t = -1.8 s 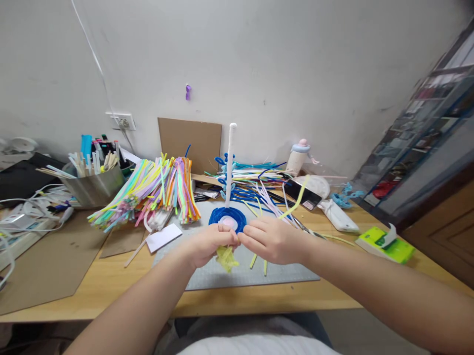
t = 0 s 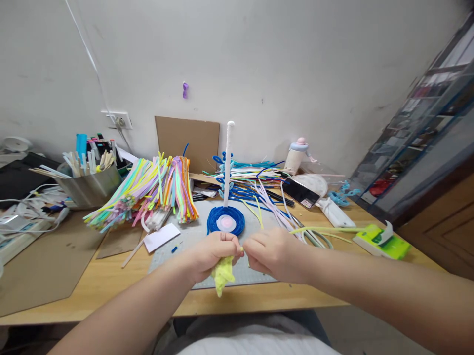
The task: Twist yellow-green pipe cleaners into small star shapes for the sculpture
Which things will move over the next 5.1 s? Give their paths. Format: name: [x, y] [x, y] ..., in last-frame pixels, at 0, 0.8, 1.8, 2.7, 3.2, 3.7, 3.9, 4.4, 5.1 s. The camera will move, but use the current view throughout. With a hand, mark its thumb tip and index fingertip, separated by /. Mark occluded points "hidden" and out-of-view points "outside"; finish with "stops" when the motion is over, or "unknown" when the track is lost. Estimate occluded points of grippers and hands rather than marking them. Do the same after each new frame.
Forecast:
yellow-green pipe cleaner star: [223, 273] [222, 276] [224, 271] [236, 215] [230, 218] stops
left hand: [241, 255]/[235, 255] [240, 259]/[236, 260] [233, 254]/[232, 255] [235, 212]/[235, 211] [235, 217]/[234, 216] stops
right hand: [250, 254]/[256, 262] [255, 262]/[251, 260] [243, 251]/[245, 256] [243, 211]/[243, 212] [238, 216]/[239, 218] [238, 218]/[238, 221] [239, 217]/[241, 221] [240, 219]/[241, 220] [237, 222]/[238, 224]

